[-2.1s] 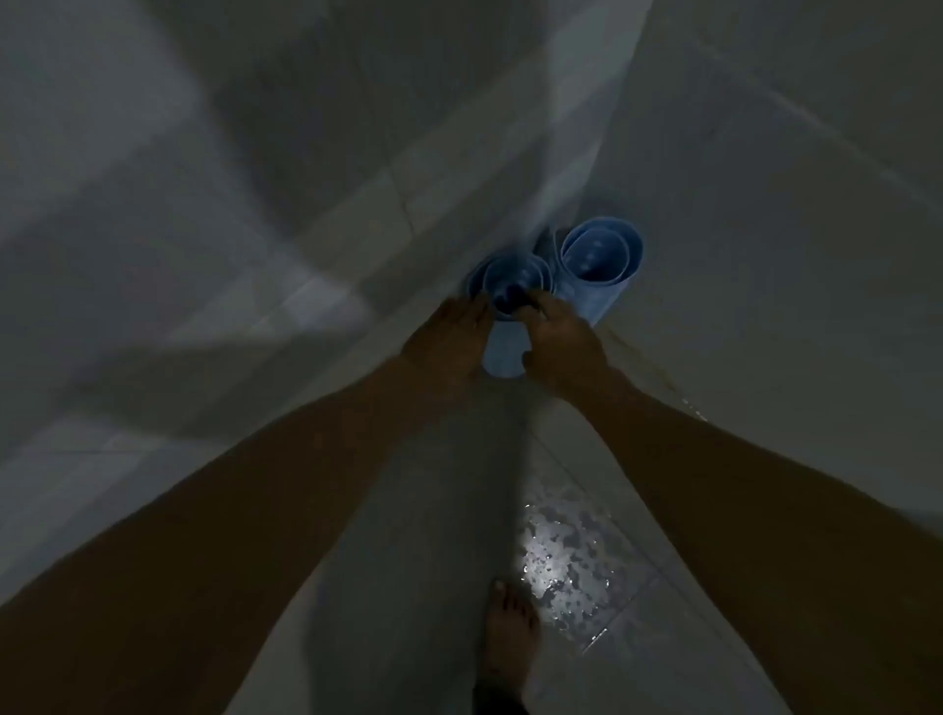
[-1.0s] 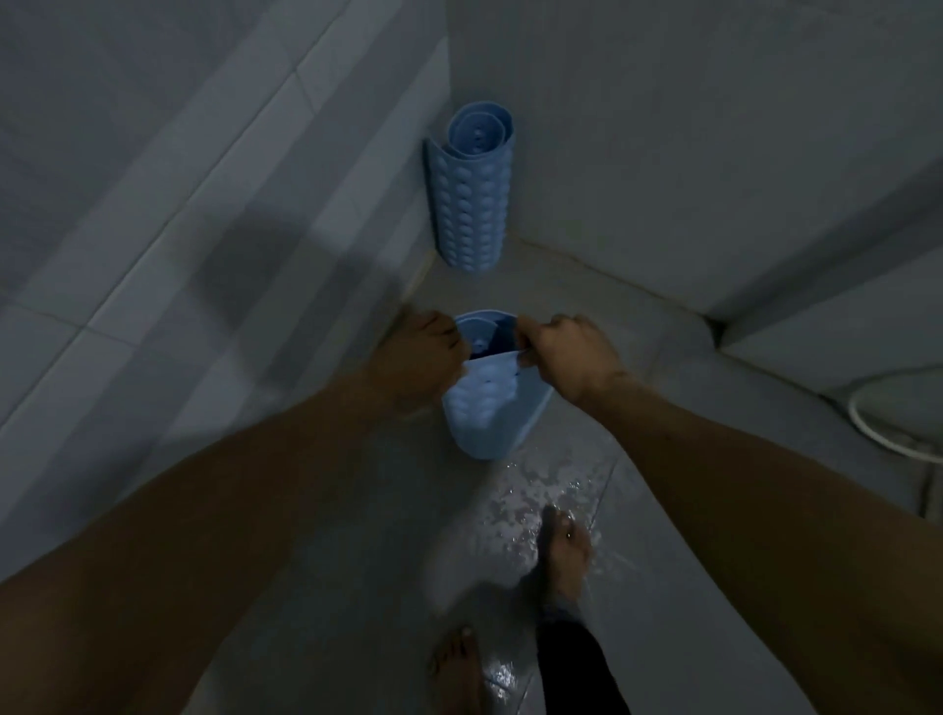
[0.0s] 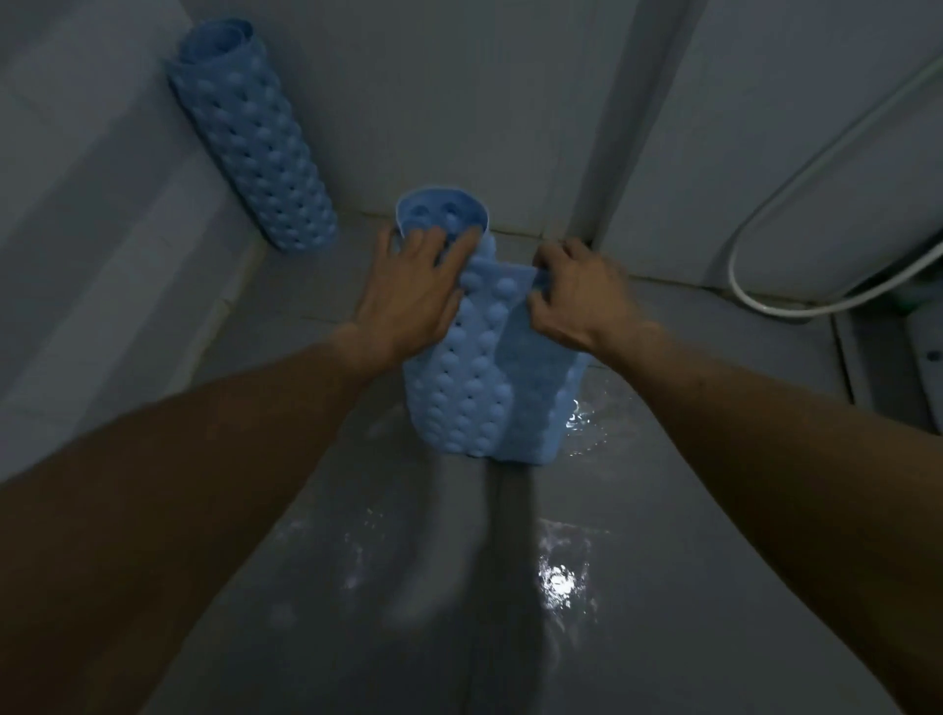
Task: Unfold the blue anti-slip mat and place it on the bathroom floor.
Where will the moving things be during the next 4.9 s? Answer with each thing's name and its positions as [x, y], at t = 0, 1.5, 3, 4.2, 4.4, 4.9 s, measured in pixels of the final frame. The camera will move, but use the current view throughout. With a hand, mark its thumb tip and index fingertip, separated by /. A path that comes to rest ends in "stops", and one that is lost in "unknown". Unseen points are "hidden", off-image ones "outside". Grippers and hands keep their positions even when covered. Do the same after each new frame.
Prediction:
blue anti-slip mat: [483, 354] [653, 375] [540, 472] [535, 414] [541, 409] [545, 399]
left hand: [457, 281]/[467, 227] [331, 261]/[321, 254] [430, 390]/[401, 358] [480, 399]/[462, 364] [480, 395]/[462, 360] [484, 391]/[459, 360]
right hand: [532, 293]/[541, 267] [746, 308]/[774, 298] [693, 379]/[738, 365] [572, 417]/[587, 388] stops

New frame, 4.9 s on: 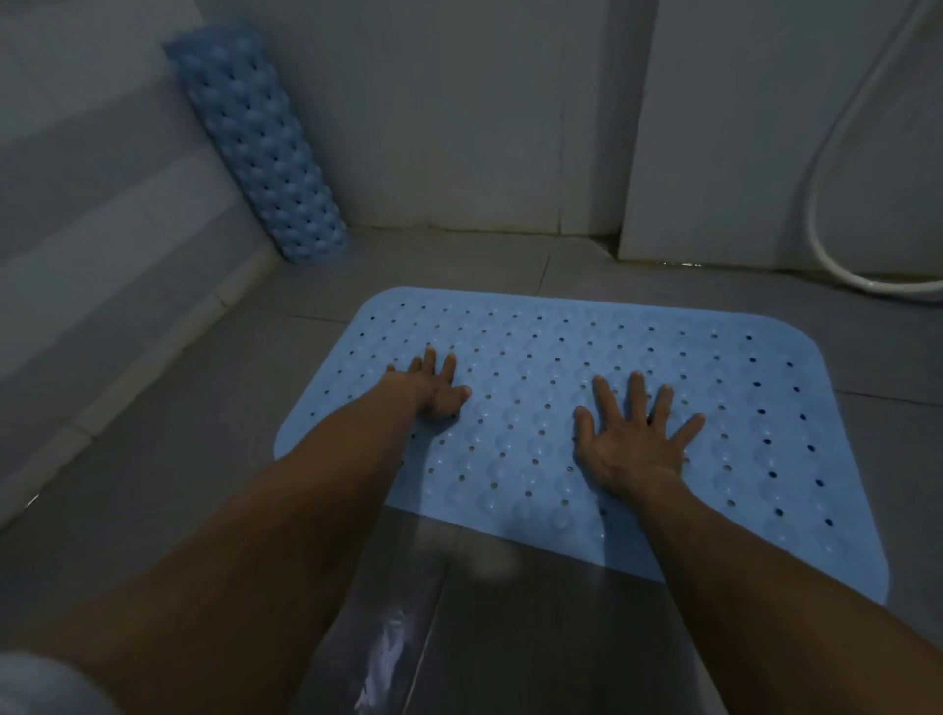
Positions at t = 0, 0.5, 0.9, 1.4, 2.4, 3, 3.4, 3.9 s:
left hand: [469, 389]/[446, 356] [447, 353]/[441, 343] [428, 327]/[431, 302] [422, 328]/[419, 301] [423, 331]/[420, 303] [425, 333]/[422, 306] [423, 333]/[424, 306] [430, 325]/[422, 303]
right hand: [581, 409]/[606, 377] [560, 399]/[593, 377] [460, 340]/[484, 315] [464, 329]/[493, 308] [470, 338]/[498, 309] [468, 335]/[499, 309] [467, 335]/[498, 311] [478, 330]/[503, 306]

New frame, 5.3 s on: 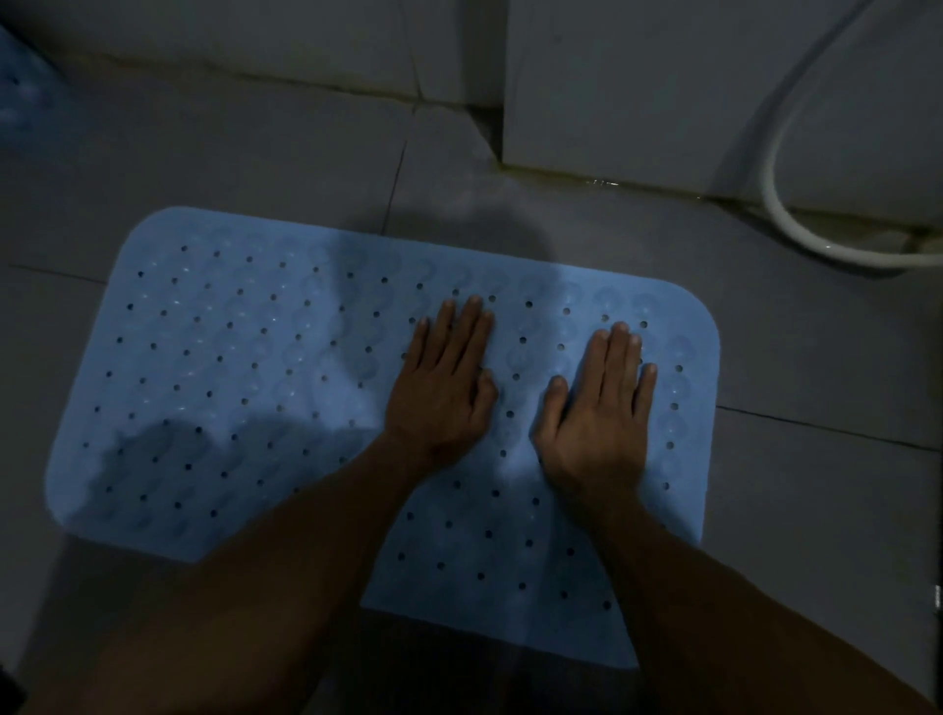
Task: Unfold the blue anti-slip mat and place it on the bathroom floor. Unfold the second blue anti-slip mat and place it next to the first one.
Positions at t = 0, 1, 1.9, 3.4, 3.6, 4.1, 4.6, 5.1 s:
left hand: [485, 373]/[479, 314] [483, 373]/[475, 320] [294, 454]/[288, 396] [304, 451]/[313, 393] [304, 454]/[311, 397] [207, 457]/[199, 380] outside outside
right hand: [566, 378]/[616, 336] [556, 380]/[606, 333] [340, 456]/[383, 405] [346, 452]/[398, 404] [344, 453]/[397, 404] [319, 450]/[376, 397] outside outside

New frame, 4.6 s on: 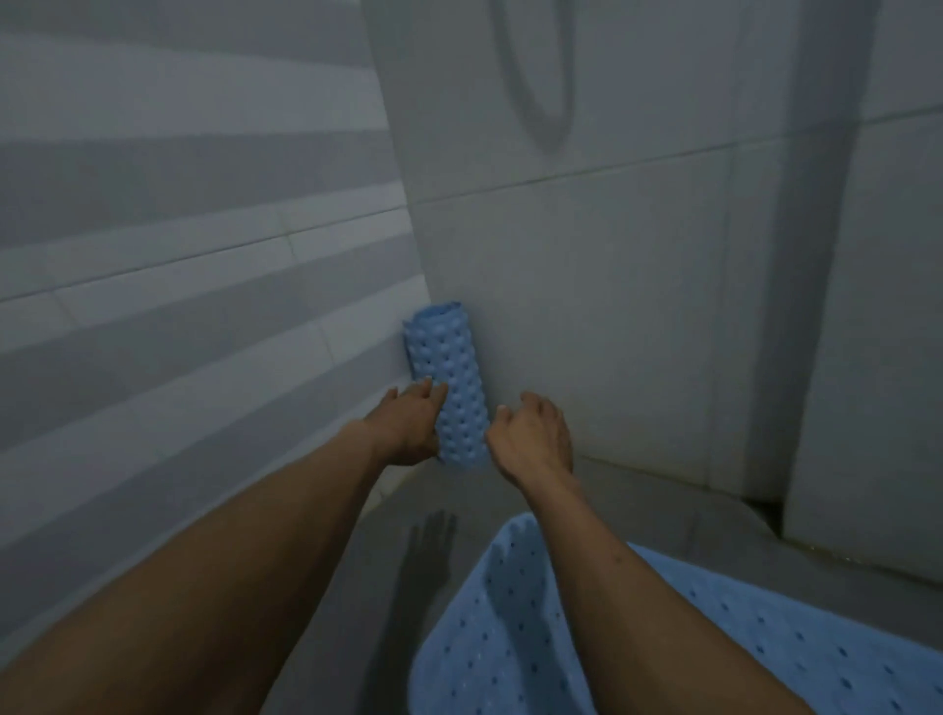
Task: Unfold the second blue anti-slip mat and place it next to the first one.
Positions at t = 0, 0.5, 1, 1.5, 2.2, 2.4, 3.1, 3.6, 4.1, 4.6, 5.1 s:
blue anti-slip mat: [449, 383] [449, 383] [439, 382] [449, 389] [639, 491] [673, 531] [549, 509] [511, 541] [477, 666] [499, 659] outside
left hand: [435, 432]/[441, 375] [408, 380]/[404, 332] [428, 349]/[416, 308] [432, 339]/[430, 319] [605, 391]/[608, 331] [636, 413]/[615, 375] [498, 420]/[479, 401] [425, 424]/[424, 415] [418, 445]/[436, 436] [392, 448]/[399, 419] [392, 544]/[382, 484]
right hand: [507, 410]/[528, 402] [450, 359]/[472, 341] [447, 333]/[446, 299] [464, 348]/[461, 329] [644, 383]/[663, 363] [683, 412]/[712, 379] [671, 443]/[623, 381] [582, 447]/[631, 418] [563, 638]/[665, 621] outside/[893, 648] outside

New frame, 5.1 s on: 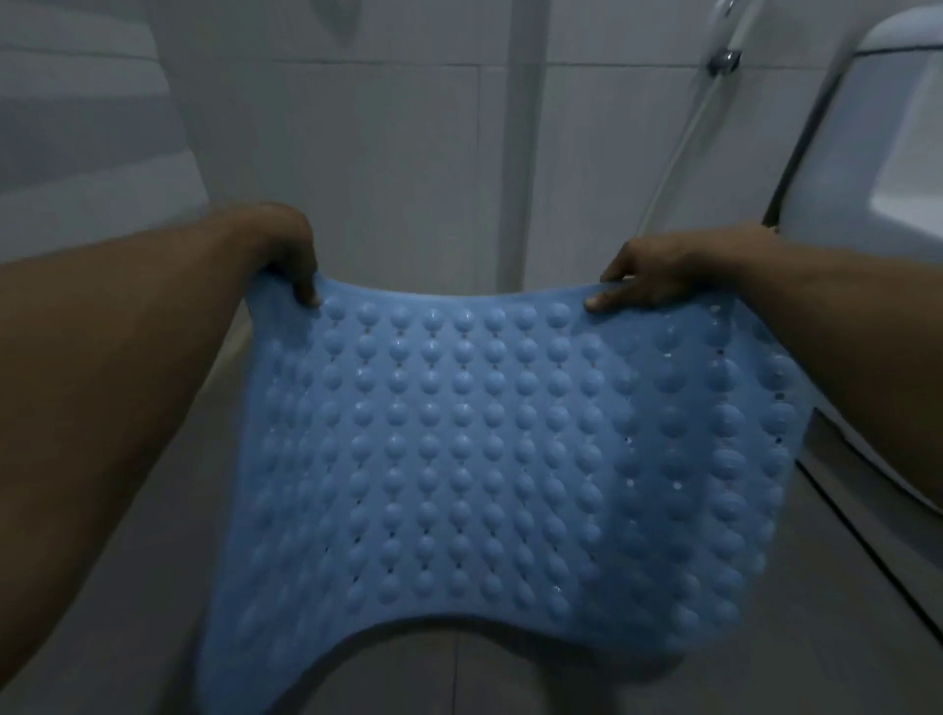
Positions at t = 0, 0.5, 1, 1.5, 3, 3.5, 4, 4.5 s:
blue anti-slip mat: [494, 457] [520, 596] [511, 610] [510, 640] [495, 668] stops
left hand: [314, 312]/[282, 283] [363, 483]/[352, 469] [456, 504]/[442, 472] [450, 528]/[436, 494] [446, 546]/[445, 507] [396, 552]/[383, 513] [360, 572]/[357, 533] [359, 576]/[365, 536]
right hand: [583, 310]/[616, 316] [593, 457]/[637, 458] [550, 501]/[545, 474] [550, 526]/[549, 491] [551, 549]/[569, 508] [517, 551]/[530, 510] [412, 574]/[432, 532] [414, 574]/[431, 535]

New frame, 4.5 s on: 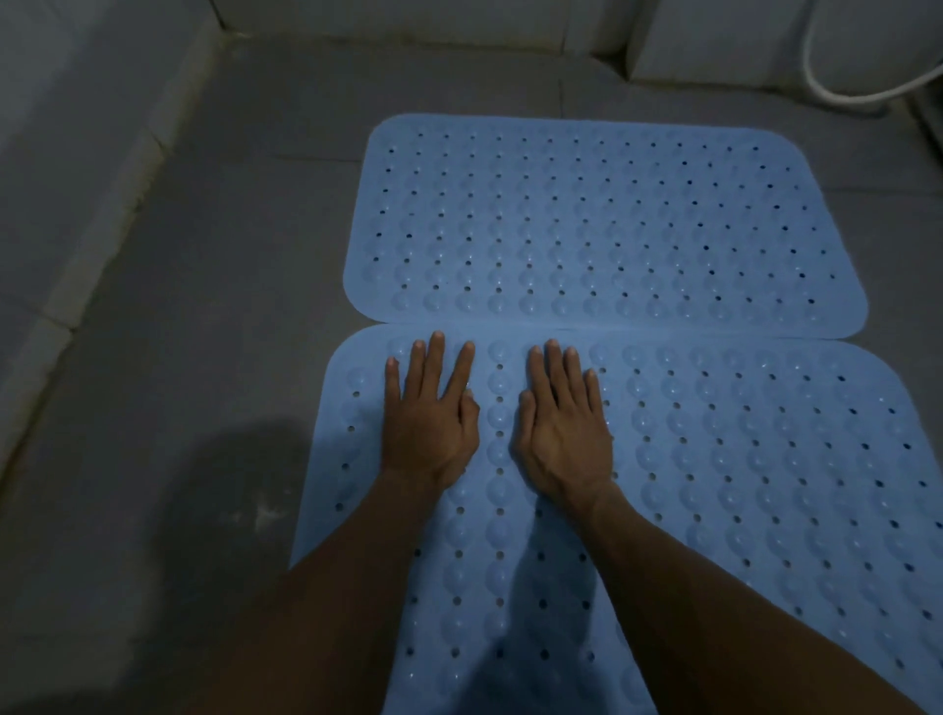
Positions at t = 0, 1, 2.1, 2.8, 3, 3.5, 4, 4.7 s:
left hand: [461, 394]/[460, 348] [461, 398]/[458, 349] [601, 407]/[572, 358] [749, 435]/[738, 387] [745, 431]/[737, 386] [745, 432]/[731, 385] [749, 431]/[731, 385] [709, 495]/[685, 440]
right hand: [529, 393]/[543, 348] [530, 398]/[546, 348] [671, 382]/[679, 334] [802, 435]/[827, 392] [800, 435]/[823, 392] [798, 433]/[826, 389] [801, 432]/[823, 390] [794, 433]/[818, 391]

